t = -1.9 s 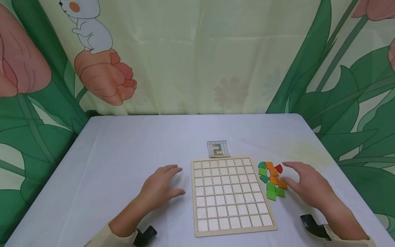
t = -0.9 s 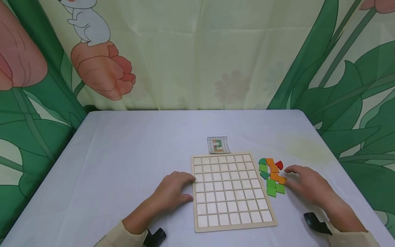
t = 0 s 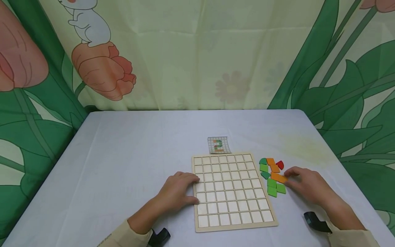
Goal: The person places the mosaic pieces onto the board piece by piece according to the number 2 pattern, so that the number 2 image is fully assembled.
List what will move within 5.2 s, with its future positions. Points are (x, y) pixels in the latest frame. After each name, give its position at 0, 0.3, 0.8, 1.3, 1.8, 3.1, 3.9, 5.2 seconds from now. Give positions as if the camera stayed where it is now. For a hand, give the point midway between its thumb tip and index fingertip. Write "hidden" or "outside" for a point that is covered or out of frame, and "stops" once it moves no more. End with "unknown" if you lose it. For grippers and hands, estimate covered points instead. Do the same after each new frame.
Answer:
orange square tile: (283, 179) (283, 179) (282, 176) (272, 171) (257, 167) (223, 165) (218, 167) (216, 169)
right hand: (288, 180) (287, 180) (286, 175) (275, 173) (259, 168) (225, 165) (219, 167) (217, 168)

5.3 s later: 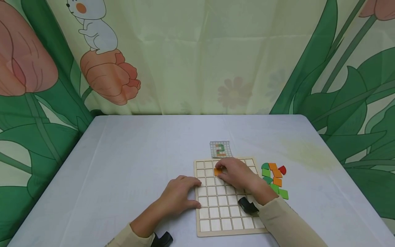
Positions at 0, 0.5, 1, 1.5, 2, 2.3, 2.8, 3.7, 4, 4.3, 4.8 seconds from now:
right hand: (218, 172) (228, 168) (247, 168) (260, 172) (270, 176) (276, 177) (280, 180) stops

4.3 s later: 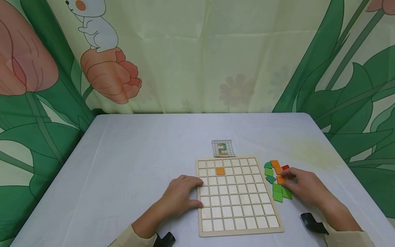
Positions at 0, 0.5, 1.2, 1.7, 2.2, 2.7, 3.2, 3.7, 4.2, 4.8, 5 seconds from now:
orange square tile: (281, 180) (281, 179) (274, 174) (262, 169) (249, 167) (240, 167) (234, 167) (231, 169) (230, 170) stops
right hand: (284, 181) (285, 181) (277, 175) (265, 170) (251, 167) (243, 166) (237, 167) (234, 168) (232, 171) (230, 171) (229, 172)

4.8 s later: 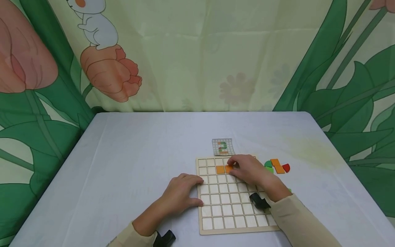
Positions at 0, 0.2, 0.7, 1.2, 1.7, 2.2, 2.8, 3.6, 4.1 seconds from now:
right hand: (230, 169) (229, 171) (243, 161) (266, 159) (282, 163) (287, 166) (288, 166) (290, 168) (285, 164)

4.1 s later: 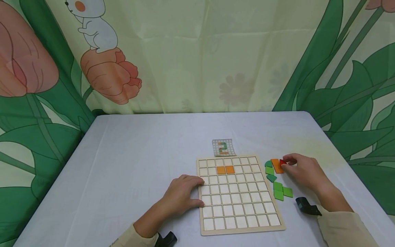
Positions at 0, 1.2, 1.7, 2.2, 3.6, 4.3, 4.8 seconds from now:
red quarter-circle tile: (283, 163) (255, 162) (248, 163) (244, 165) (241, 168) stops
right hand: (285, 164) (257, 163) (249, 164) (245, 166) (243, 168) stops

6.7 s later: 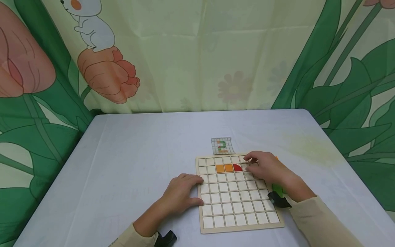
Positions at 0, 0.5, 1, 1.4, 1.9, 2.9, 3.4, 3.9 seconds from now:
right hand: (248, 164) (270, 157) (279, 160) (279, 161) (278, 161) (277, 156) stops

